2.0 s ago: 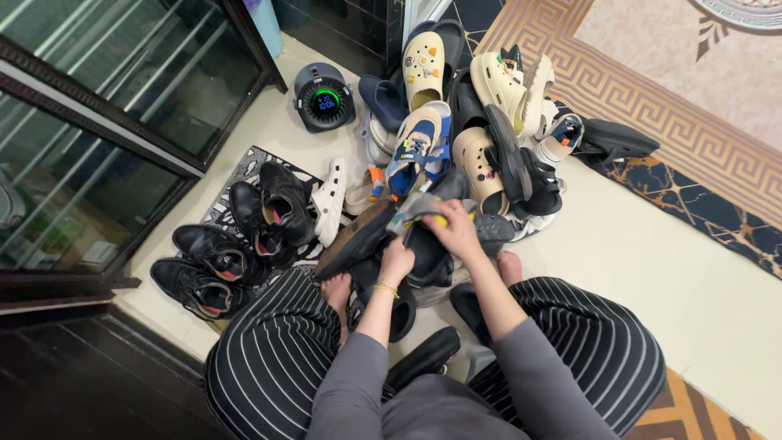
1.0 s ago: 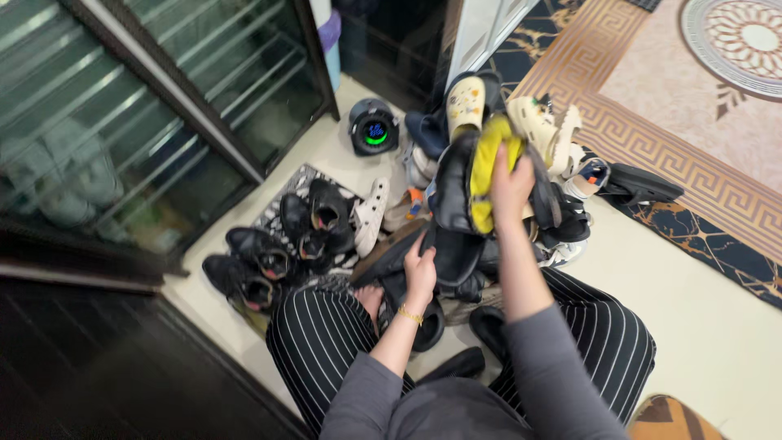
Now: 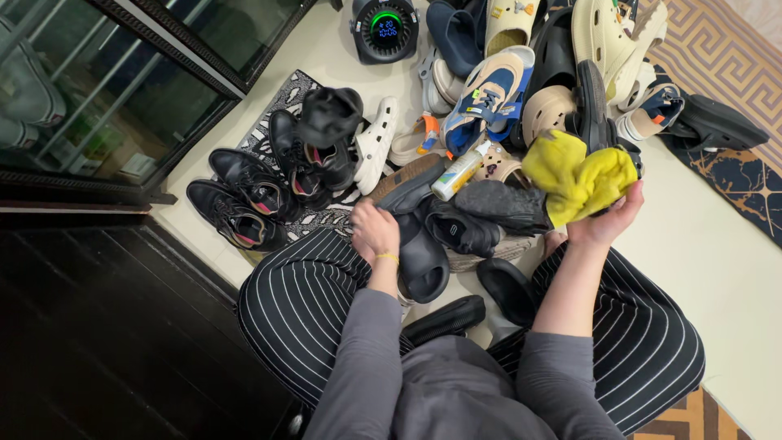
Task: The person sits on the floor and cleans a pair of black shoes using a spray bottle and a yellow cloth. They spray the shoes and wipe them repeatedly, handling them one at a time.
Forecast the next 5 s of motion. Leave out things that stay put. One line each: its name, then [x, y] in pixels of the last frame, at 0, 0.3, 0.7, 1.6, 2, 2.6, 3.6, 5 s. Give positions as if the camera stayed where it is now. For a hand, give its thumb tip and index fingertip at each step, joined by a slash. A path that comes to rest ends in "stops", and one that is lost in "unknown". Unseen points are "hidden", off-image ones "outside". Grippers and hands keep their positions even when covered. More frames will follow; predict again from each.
yellow and grey cloth: [579, 177] [528, 204] [496, 187] [519, 216] [517, 239] [602, 159] [419, 208] [493, 246]
spray bottle: [461, 172] [461, 172] [461, 172] [461, 172] [461, 172] [461, 172] hidden [511, 164]
black shoe with brownish sole: [404, 185] [403, 190] [412, 178] [443, 249] [458, 178] [502, 249] [364, 139] [331, 204]
black chunky sneaker: [462, 229] [462, 229] [462, 229] [462, 229] [462, 229] [462, 229] [462, 229] [442, 184]
left hand: [381, 213]/[364, 201] [377, 224]/[362, 204] [390, 209]/[371, 199] [434, 248]/[423, 231] [458, 236]/[474, 206] [475, 238]/[495, 221] [361, 182]/[369, 167] [429, 210]/[426, 199]
right hand: [642, 189]/[612, 160] [561, 185]/[551, 180] [522, 187]/[515, 163] [507, 231]/[500, 215] [506, 213]/[508, 186] [607, 150]/[611, 131] [396, 249]/[399, 234] [531, 160]/[535, 159]

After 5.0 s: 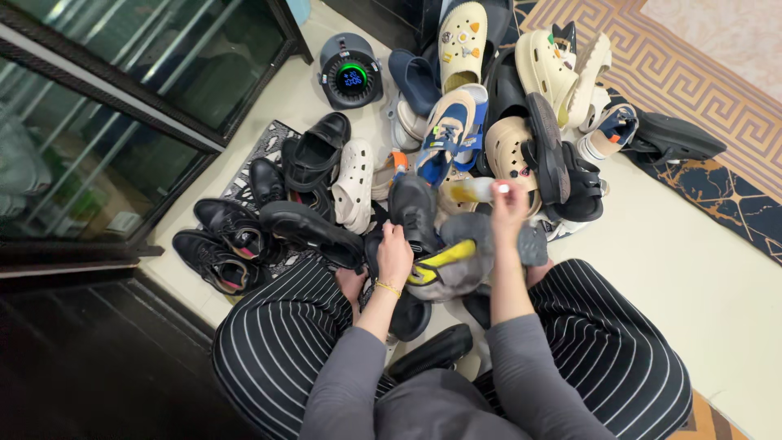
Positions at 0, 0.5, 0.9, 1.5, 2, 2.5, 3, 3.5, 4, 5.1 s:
yellow and grey cloth: [448, 260] [448, 260] [448, 260] [493, 292] [588, 187] [536, 178] [517, 170] [512, 178] [517, 182] [520, 190]
spray bottle: [477, 191] [480, 211] [507, 215] [576, 224] [592, 227] [542, 231] hidden hidden hidden [535, 214]
black chunky sneaker: [413, 215] [455, 208] [474, 194] [473, 231] stops
left hand: [404, 240]/[400, 230] [425, 216]/[427, 201] [443, 213]/[429, 191] [485, 258]/[485, 254] [517, 156]/[530, 143] [498, 144]/[499, 133] [489, 141]/[489, 129] [492, 142]/[491, 139] [496, 144]/[494, 143] [491, 144]/[499, 140]
right hand: [494, 185]/[498, 184] [487, 215]/[495, 212] [484, 202]/[506, 170] [567, 207]/[604, 150] [574, 211]/[613, 163] [522, 196]/[530, 142] [517, 186]/[525, 144] [514, 189]/[518, 152] [517, 183]/[522, 151] [524, 178]/[530, 149]

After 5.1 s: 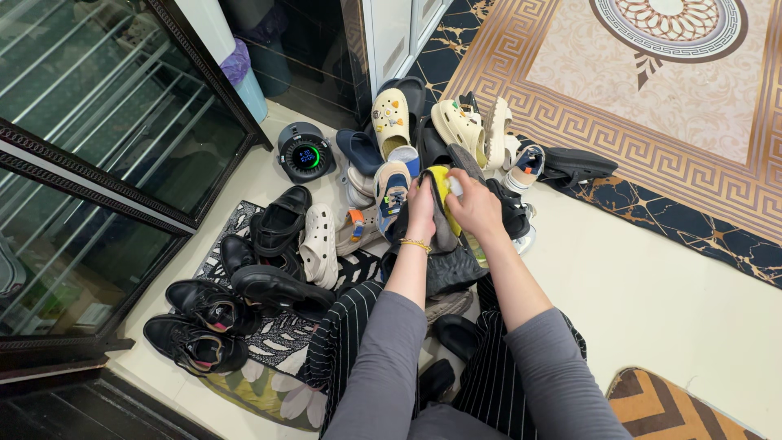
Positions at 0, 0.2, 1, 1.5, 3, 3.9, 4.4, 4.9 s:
yellow and grey cloth: [441, 199] [446, 205] [439, 198] [436, 196] [452, 219] [480, 210] [471, 195] [473, 182]
spray bottle: [467, 224] [473, 224] [463, 231] [462, 232] [425, 251] stops
black chunky sneaker: [397, 230] [397, 230] [397, 230] [397, 230] [397, 230] [417, 246] [423, 215] [424, 248]
left hand: [426, 175]/[433, 172] [435, 177]/[440, 174] [423, 176]/[430, 172] [417, 176]/[426, 172] [428, 178]/[426, 174] [406, 246]/[410, 255] [408, 211]/[415, 208] [442, 256]/[444, 250]
right hand: [451, 195]/[451, 171] [457, 194]/[455, 169] [442, 204]/[440, 179] [439, 206]/[437, 180] [462, 189]/[453, 187] [513, 165]/[490, 165] [479, 217]/[476, 194] [457, 200]/[461, 177]

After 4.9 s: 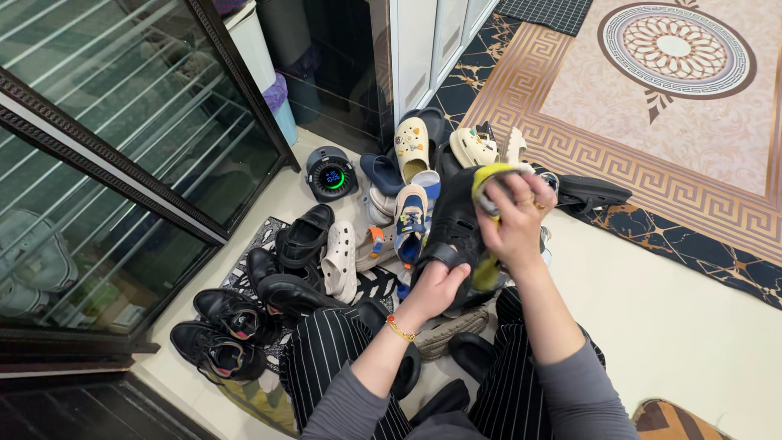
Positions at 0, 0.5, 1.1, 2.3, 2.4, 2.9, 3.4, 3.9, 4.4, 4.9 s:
yellow and grey cloth: [495, 196] [444, 247] [436, 272] [434, 224] [431, 214] [481, 280] [471, 238] [558, 238] [537, 236] [527, 245]
black chunky sneaker: [458, 238] [427, 226] [394, 230] [435, 269] [422, 262] [419, 239] [414, 244] [462, 241] [460, 241] [475, 246]
left hand: [463, 267]/[464, 262] [426, 236]/[441, 235] [399, 224]/[414, 224] [441, 244]/[448, 252] [430, 242]/[437, 241] [427, 239]/[431, 222] [448, 270]/[455, 257] [424, 233]/[404, 216] [448, 270]/[404, 217] [469, 305]/[442, 272]
right hand: [479, 213]/[484, 191] [441, 269]/[450, 236] [461, 292]/[458, 266] [456, 173]/[456, 142] [459, 186]/[465, 157] [498, 270]/[493, 255] [482, 243]/[492, 201] [587, 229]/[587, 214] [544, 234]/[550, 224] [545, 232]/[541, 229]

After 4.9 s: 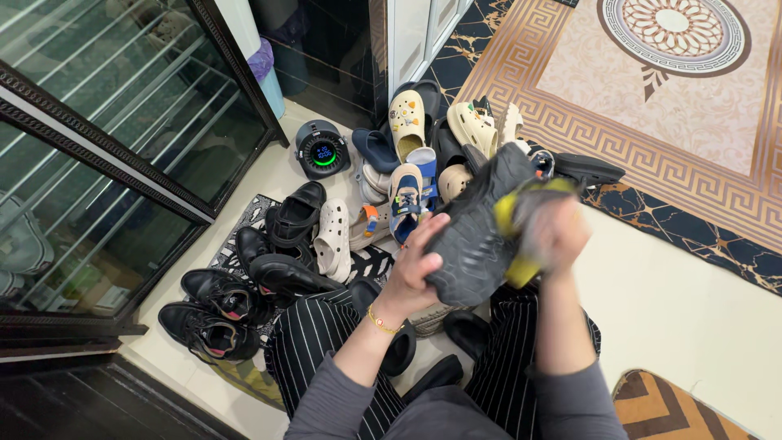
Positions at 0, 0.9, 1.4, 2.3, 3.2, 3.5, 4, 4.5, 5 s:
yellow and grey cloth: [528, 226] [502, 225] [429, 243] [439, 263] stops
spray bottle: hidden hidden hidden [449, 206] [458, 209] [449, 226] [450, 233] [453, 242] [462, 233]
black chunky sneaker: [479, 230] [453, 230] [389, 251] [384, 215] [400, 214] [403, 217] [413, 223] [415, 225] [424, 238]
left hand: [465, 287]/[439, 255] [436, 308]/[421, 282] [398, 253]/[365, 221] [394, 229]/[350, 193] [409, 222]/[377, 188] [416, 224]/[376, 191] [429, 227]/[387, 198] [429, 226]/[387, 199] [438, 244]/[405, 207]
right hand: [542, 211]/[538, 208] [507, 176]/[496, 174] [435, 205]/[434, 204] [458, 222]/[450, 191] [452, 204]/[463, 160] [436, 194]/[434, 165] [432, 200]/[430, 178] [433, 207]/[430, 189] [446, 198]/[444, 178]

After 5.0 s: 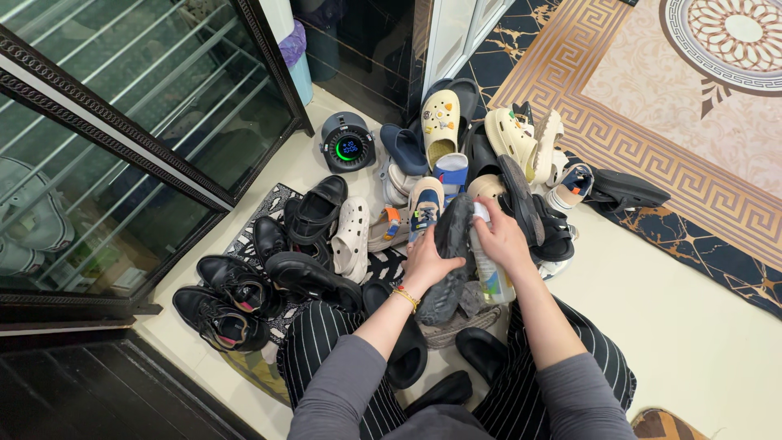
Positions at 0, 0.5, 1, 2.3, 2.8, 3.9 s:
yellow and grey cloth: [473, 297] [473, 297] [449, 302] [485, 257] [466, 218] [520, 206]
black chunky sneaker: [448, 257] [438, 239] [437, 224] [459, 244] [440, 242] [461, 275]
left hand: [463, 265]/[431, 222] [447, 239]/[417, 209] [442, 223]/[413, 183] [460, 261]/[437, 208] [450, 255]/[416, 205] [453, 290]/[447, 227]
right hand: [477, 220]/[476, 198] [500, 213]/[515, 199] [467, 275]/[471, 264] [495, 251]/[501, 237] [470, 226]/[480, 221] [533, 115]/[543, 102]

